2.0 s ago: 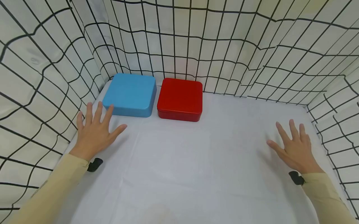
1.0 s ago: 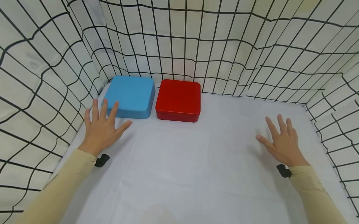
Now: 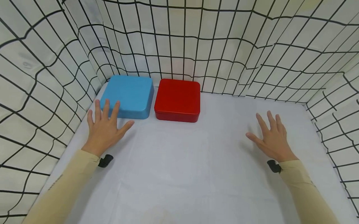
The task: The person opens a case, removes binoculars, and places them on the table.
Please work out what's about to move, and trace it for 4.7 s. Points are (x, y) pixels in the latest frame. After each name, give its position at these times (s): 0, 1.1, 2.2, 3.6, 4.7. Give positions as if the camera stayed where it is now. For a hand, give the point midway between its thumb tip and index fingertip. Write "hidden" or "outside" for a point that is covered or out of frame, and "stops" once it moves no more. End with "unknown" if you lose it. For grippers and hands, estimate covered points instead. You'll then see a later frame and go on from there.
left hand: (119, 112) (126, 111) (139, 110) (154, 109) (155, 107)

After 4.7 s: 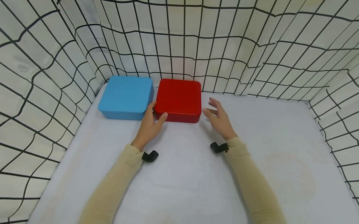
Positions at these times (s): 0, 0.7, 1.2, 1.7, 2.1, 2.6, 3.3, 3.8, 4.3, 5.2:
red square tin case: (178, 100) (178, 100) (180, 101) (182, 102) (182, 104) (183, 106) stops

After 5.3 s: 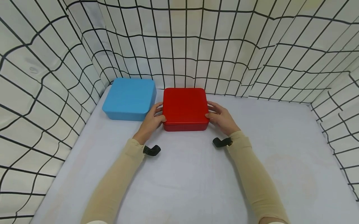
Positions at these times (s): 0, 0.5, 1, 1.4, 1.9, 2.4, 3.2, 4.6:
red square tin case: (186, 109) (186, 110) (187, 112) (188, 114) (188, 115) (190, 117) (192, 119) (194, 121)
left hand: (158, 110) (158, 111) (159, 114) (159, 115) (160, 117) (160, 118) (163, 121) (166, 122)
right hand: (199, 108) (200, 110) (201, 112) (202, 114) (202, 116) (203, 117) (206, 120) (209, 122)

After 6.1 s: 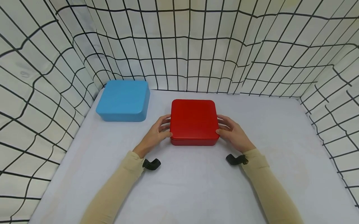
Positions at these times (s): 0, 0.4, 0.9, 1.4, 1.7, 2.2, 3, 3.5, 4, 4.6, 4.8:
red square tin case: (194, 122) (197, 122) (200, 123) (205, 125) (207, 126) (211, 127) (220, 129) (224, 130) (228, 131) (233, 133) (235, 134)
left hand: (166, 124) (168, 125) (171, 125) (176, 128) (178, 128) (182, 129) (191, 132) (195, 133) (199, 133) (205, 135) (207, 136)

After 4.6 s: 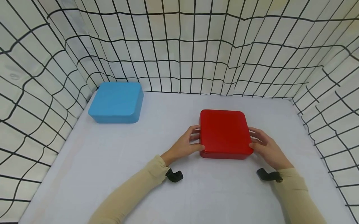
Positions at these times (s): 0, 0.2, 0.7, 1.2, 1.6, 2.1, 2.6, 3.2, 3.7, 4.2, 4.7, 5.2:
red square tin case: (225, 134) (227, 134) (231, 135) (236, 136) (240, 137) (245, 137) (247, 137) stops
left hand: (197, 136) (199, 137) (202, 138) (208, 138) (211, 139) (216, 140) (219, 140) (221, 141) (220, 139) stops
right hand: (239, 136) (242, 137) (245, 137) (251, 138) (255, 139) (259, 139) (262, 139) (265, 140) (266, 138) (267, 135) (266, 134) (264, 134)

